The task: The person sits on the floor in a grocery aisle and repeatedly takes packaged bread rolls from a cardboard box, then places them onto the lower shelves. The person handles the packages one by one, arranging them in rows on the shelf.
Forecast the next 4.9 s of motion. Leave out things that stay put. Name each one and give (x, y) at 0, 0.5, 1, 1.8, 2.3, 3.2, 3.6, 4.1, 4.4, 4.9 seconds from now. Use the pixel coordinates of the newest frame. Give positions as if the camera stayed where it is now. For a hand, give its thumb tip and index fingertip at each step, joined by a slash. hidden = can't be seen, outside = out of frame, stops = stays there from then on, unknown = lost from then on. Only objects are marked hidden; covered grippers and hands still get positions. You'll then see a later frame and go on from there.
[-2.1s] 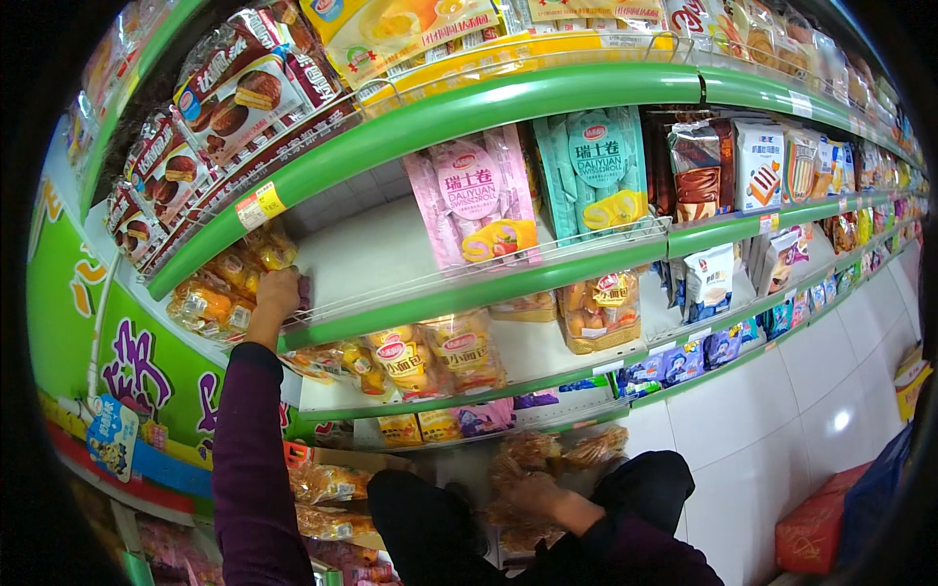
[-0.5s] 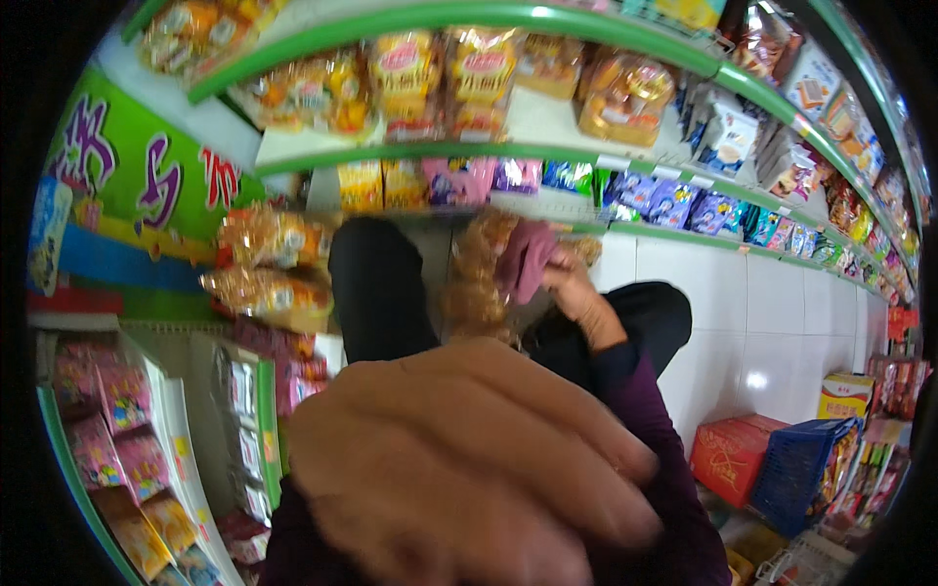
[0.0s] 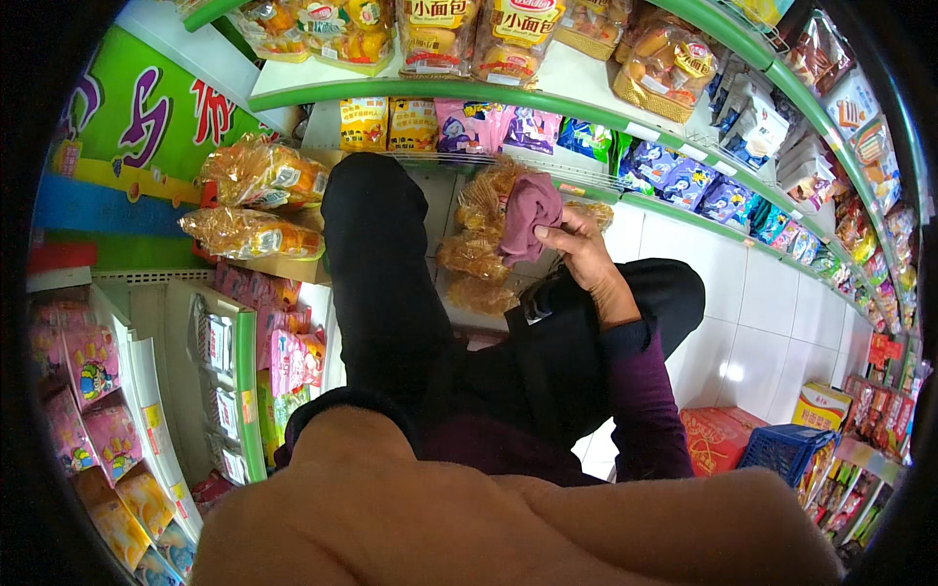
purple cleaning cloth: (529, 217) (535, 226) (555, 214) (706, 122) stops
bread bag with green and white label: (592, 217) (592, 217) (592, 217) (592, 217) (592, 217) (562, 219) (563, 222) (564, 223) (565, 223) (572, 225)
left hand: outside outside (383, 213)/(374, 224) (383, 216)/(375, 223) (388, 211)/(381, 220) (382, 214)/(372, 233) (385, 211)/(377, 226) (387, 208)/(376, 224) (390, 207)/(377, 225) (395, 209)/(384, 224)
right hand: (537, 230)/(528, 212) (536, 231)/(529, 219) (569, 220)/(564, 201) (665, 164)/(680, 145) (608, 218)/(603, 192) (581, 232)/(575, 204) (575, 239)/(576, 206) (581, 240)/(583, 200) (579, 229)/(585, 208) (599, 223)/(597, 219)

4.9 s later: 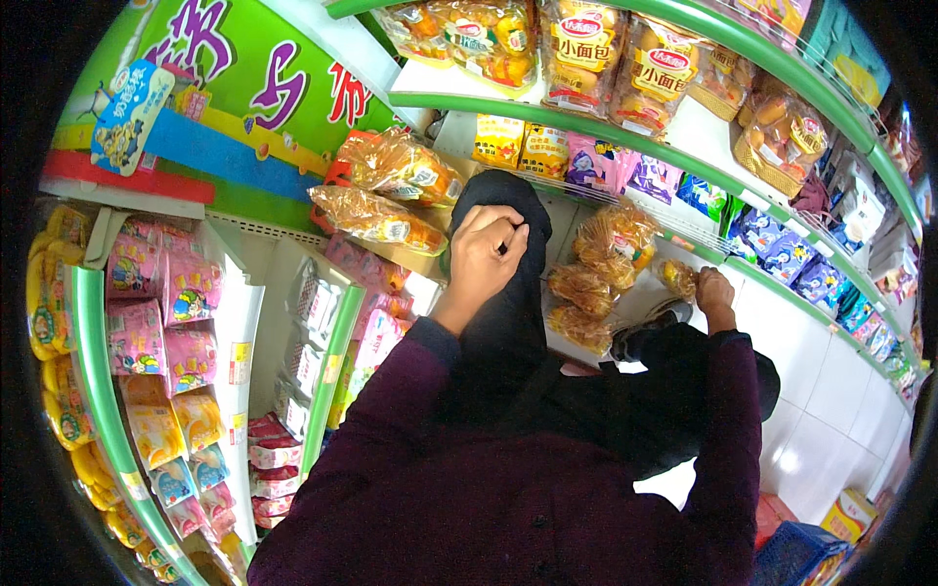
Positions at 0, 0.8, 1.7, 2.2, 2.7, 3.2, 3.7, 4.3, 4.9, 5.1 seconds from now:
bread bag with green and white label: (677, 277) (692, 272) (658, 308) (684, 385) (657, 301) (645, 283) (654, 283) (658, 303) (641, 295) (655, 288)
left hand: (523, 229)/(511, 240) (610, 288)/(607, 221) (619, 332)/(626, 303) (635, 431)/(668, 388) (632, 342)/(650, 310) (619, 307)/(633, 296) (616, 321)/(630, 295) (620, 336)/(613, 279) (607, 316)/(602, 266) (604, 320)/(598, 264)
right hand: (702, 280)/(701, 276) (751, 269)/(751, 267) (752, 265)/(737, 260) (737, 388)/(719, 368) (755, 331)/(726, 312) (706, 342)/(703, 312) (691, 348)/(696, 309) (678, 349)/(692, 313) (668, 345)/(681, 304) (674, 340)/(688, 302)

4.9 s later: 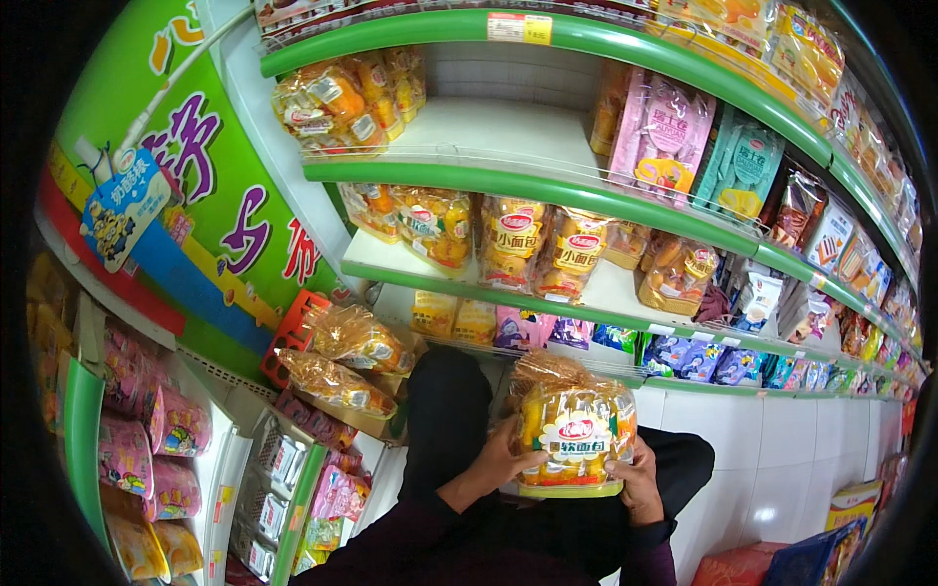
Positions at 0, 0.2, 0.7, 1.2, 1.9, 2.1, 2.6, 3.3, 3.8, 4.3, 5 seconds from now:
bread bag with green and white label: (575, 432) (582, 425) (578, 432) (598, 407) (601, 393) (605, 394) (604, 391) (614, 392) stops
orange soft bread bag: (325, 105) (325, 105) (325, 105) (325, 105) (325, 105) (325, 105) (320, 108) (332, 115) (296, 145) (527, 376) (565, 420)
left hand: (547, 454)/(535, 415) (545, 457)/(532, 414) (537, 460)/(524, 425) (479, 408)/(477, 373) (450, 413)/(450, 399) (454, 409)/(448, 390) (341, 126)/(275, 113) (327, 105)/(281, 105) (262, 165)/(239, 177) (511, 397)/(468, 357) (391, 160)/(346, 158)
right hand: (604, 463)/(609, 430) (608, 458)/(614, 427) (606, 454)/(634, 409) (625, 417)/(631, 393) (623, 387)/(627, 378) (622, 388)/(629, 381) (621, 390)/(633, 370) (598, 435)/(606, 413) (589, 435)/(600, 412) (571, 448)/(610, 389) (586, 460)/(603, 426)

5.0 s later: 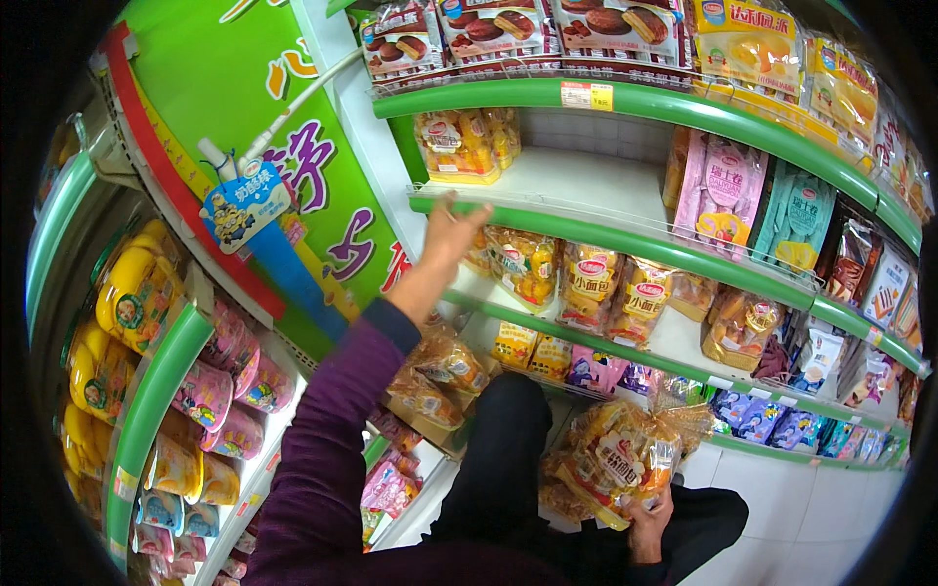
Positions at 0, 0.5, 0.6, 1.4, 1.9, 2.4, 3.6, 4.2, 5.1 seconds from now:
orange soft bread bag: (616, 457) (602, 454) (590, 454) (592, 452) (622, 442) (558, 498) (534, 499) (527, 498) hidden
yellow soft bread bag: (454, 146) (478, 153) (471, 154) (444, 167) (447, 234) (550, 440) (505, 443) (494, 445) hidden
left hand: (492, 205)/(454, 197) (475, 114)/(428, 115) (466, 109)/(424, 103) (419, 165)/(400, 162) (389, 248)/(377, 228) (524, 490)/(493, 415) (501, 471)/(479, 429) (493, 192)/(467, 175) (479, 93)/(467, 83)
right hand: (625, 497)/(649, 469) (614, 489)/(622, 471) (600, 485)/(611, 469) (602, 487)/(613, 464) (622, 480)/(646, 457) (566, 491)/(581, 466) (558, 506)/(560, 471) (561, 503)/(567, 472) unknown

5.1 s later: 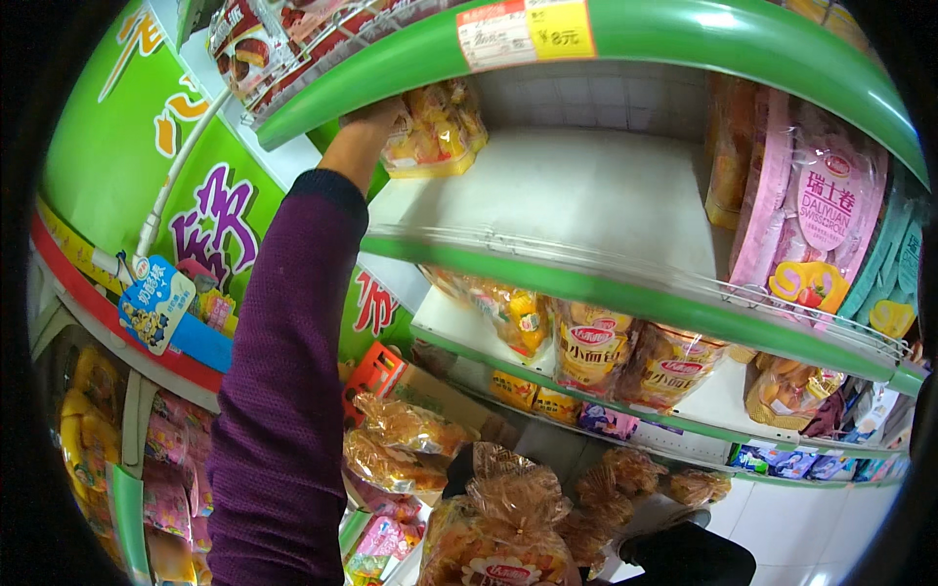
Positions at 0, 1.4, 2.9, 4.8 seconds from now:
orange soft bread bag: hidden (498, 582) outside (517, 545)
yellow soft bread bag: (428, 135) (287, 496) (463, 562) hidden
yellow soft bread bag: hidden (381, 141) (381, 141) (432, 120)
left hand: (401, 75)/(386, 64) (185, 452)/(203, 479) outside/(437, 563) (433, 116)/(424, 111)

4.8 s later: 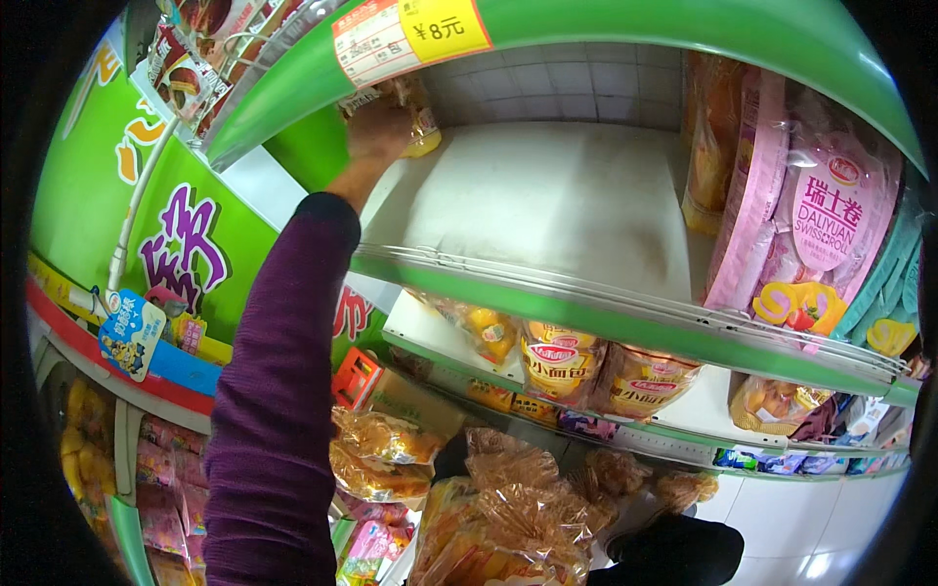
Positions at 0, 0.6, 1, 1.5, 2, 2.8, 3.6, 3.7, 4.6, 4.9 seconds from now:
purple cleaning cloth: (821, 420) (821, 420) (821, 420) (821, 420) (821, 420) (821, 420) (821, 420) (821, 420) (841, 404) (802, 556)
orange soft bread bag: (498, 549) outside outside outside outside outside outside stops
yellow soft bread bag: (399, 117) (377, 181) (402, 314) outside outside (406, 541) (535, 559) (538, 556) (504, 575) outside
left hand: (402, 111)/(394, 106) (353, 175)/(363, 157) (350, 253)/(351, 225) outside outside/(340, 537) (397, 539)/(411, 489) (431, 540)/(467, 527) (440, 547)/(476, 533) (456, 562)/(486, 501) outside/(475, 496)
right hand: (539, 520)/(544, 499) (519, 552)/(528, 523) (517, 564)/(529, 531) (514, 573)/(530, 538) outside/(533, 551) outside/(576, 578) (757, 511)/(776, 487) (803, 449)/(825, 424) (855, 398)/(857, 390) (824, 547)/(844, 523)

